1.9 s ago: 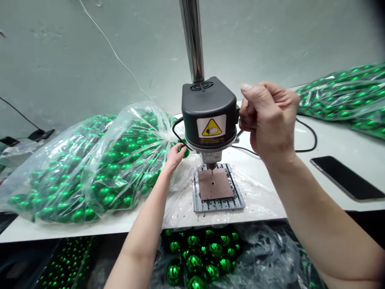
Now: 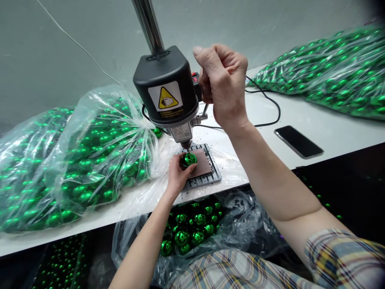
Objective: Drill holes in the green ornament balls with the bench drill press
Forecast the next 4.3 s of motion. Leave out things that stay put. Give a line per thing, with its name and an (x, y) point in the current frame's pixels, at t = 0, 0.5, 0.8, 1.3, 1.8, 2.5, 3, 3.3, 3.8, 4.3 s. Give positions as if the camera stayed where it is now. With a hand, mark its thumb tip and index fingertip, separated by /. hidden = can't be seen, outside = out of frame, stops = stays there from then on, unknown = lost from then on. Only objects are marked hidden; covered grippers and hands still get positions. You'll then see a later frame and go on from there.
drill press feed lever: (206, 108) (204, 112) (202, 120) (205, 124) (204, 124) (198, 109) (196, 108) (198, 110) (202, 111) (204, 110)
green ornament ball: (189, 161) (189, 162) (188, 163) (187, 163) (187, 164) (176, 236) hidden hidden hidden hidden
green ornament ball: hidden hidden hidden hidden hidden hidden (148, 137) (168, 167) (165, 173) (179, 170)
left hand: (196, 164)/(187, 154) (199, 165)/(191, 153) (200, 165)/(191, 153) (199, 165)/(191, 153) (199, 164)/(191, 153) (161, 138)/(165, 133) (158, 139)/(156, 133) (174, 162)/(164, 156) (176, 171)/(171, 163) (184, 171)/(177, 161)
right hand: (186, 20)/(218, 77) (193, 56)/(217, 95) (203, 95)/(224, 126) (212, 130)/(230, 148) (210, 127)/(229, 147) (194, 59)/(208, 91) (189, 52)/(210, 90) (190, 48)/(211, 89) (195, 34)/(213, 86) (190, 38)/(215, 87)

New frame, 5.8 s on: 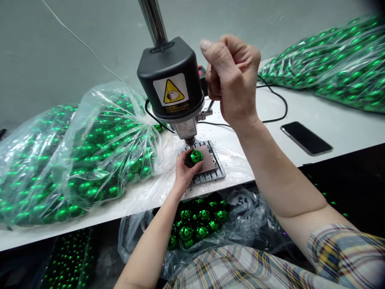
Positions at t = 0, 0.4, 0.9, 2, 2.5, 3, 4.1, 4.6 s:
drill press feed lever: (211, 105) (208, 111) (211, 117) (202, 104) (201, 101) (200, 103) (212, 103) (211, 109)
green ornament ball: (195, 158) (193, 159) (192, 160) (167, 255) hidden hidden hidden hidden
left hand: (202, 162)/(193, 150) (202, 162)/(193, 150) (203, 163)/(193, 150) (170, 147)/(170, 148) unknown
right hand: (200, 39)/(226, 75) (208, 62)/(227, 101) (219, 112)/(235, 135) (203, 56)/(215, 85) (202, 55)/(214, 87) (198, 61)/(212, 88) (203, 13)/(222, 77) (205, 50)/(227, 97)

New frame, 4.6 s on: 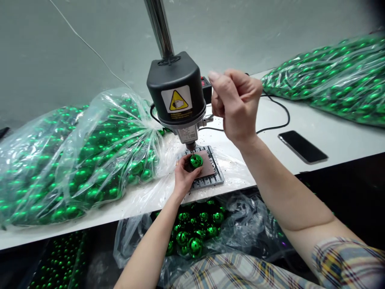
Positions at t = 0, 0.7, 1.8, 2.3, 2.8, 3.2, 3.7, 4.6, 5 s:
drill press feed lever: (212, 116) (211, 125) (208, 112) (205, 106) (207, 108) (208, 112) stops
green ornament ball: (195, 162) (195, 162) (177, 262) hidden hidden hidden hidden hidden hidden
green ornament ball: hidden hidden hidden hidden (164, 137) (172, 163) (187, 161) (196, 163) (193, 162)
left hand: (202, 167)/(192, 155) (202, 166)/(193, 156) (178, 180)/(180, 178) unknown
right hand: (209, 67)/(227, 106) (218, 132)/(234, 150) (200, 45)/(218, 86) (199, 54)/(217, 88) (198, 50)/(218, 89) (203, 40)/(218, 87) (209, 38)/(222, 82) (203, 44)/(225, 88) (201, 51)/(225, 91)

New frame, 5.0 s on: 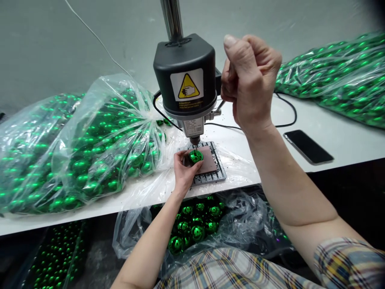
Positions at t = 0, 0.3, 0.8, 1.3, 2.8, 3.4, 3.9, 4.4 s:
drill press feed lever: (221, 105) (220, 106) (217, 117) (219, 119) (217, 100) (218, 103) stops
green ornament ball: hidden hidden hidden hidden hidden (169, 134) (165, 126) (155, 148)
right hand: (221, 25)/(240, 79) (220, 30)/(240, 78) (228, 90)/(241, 127) (230, 126)/(244, 145) (222, 44)/(230, 82) (223, 28)/(232, 82) (219, 50)/(226, 86) (216, 43)/(229, 79)

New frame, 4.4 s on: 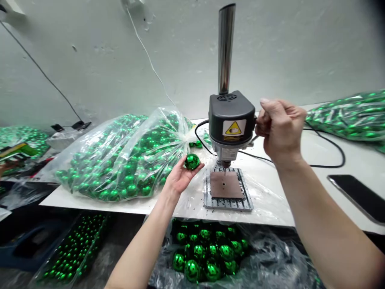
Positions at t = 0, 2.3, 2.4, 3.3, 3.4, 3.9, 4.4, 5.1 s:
drill press feed lever: (255, 138) hidden (256, 149) (257, 139) (257, 139) (258, 140) (259, 139) (256, 146)
green ornament ball: (192, 162) (226, 179) (227, 179) hidden hidden hidden hidden hidden
green ornament ball: hidden (199, 163) (199, 163) (200, 162) (199, 159) (208, 174) (223, 179) (225, 180)
left hand: (188, 153)/(189, 157) (231, 186)/(224, 174) (231, 186)/(223, 174) (202, 167)/(204, 160) (203, 164)/(203, 157) (207, 171)/(206, 168) (228, 185)/(221, 172) (231, 186)/(223, 172)

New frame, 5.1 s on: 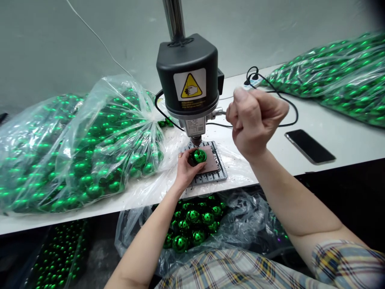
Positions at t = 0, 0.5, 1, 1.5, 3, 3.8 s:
drill press feed lever: (221, 113) (223, 119) (223, 104) (219, 104) (227, 102) (228, 102)
green ornament ball: (199, 157) (199, 156) (195, 185) hidden hidden hidden
left hand: (205, 163)/(196, 149) (205, 163)/(196, 150) (202, 195)/(195, 179) (167, 139)/(170, 135) (197, 162)/(189, 149) (200, 161)/(191, 152)
right hand: (235, 91)/(245, 126) (230, 132)/(249, 149) (229, 22)/(239, 81) (228, 37)/(236, 84) (241, 16)/(241, 81) (248, 14)/(241, 78)

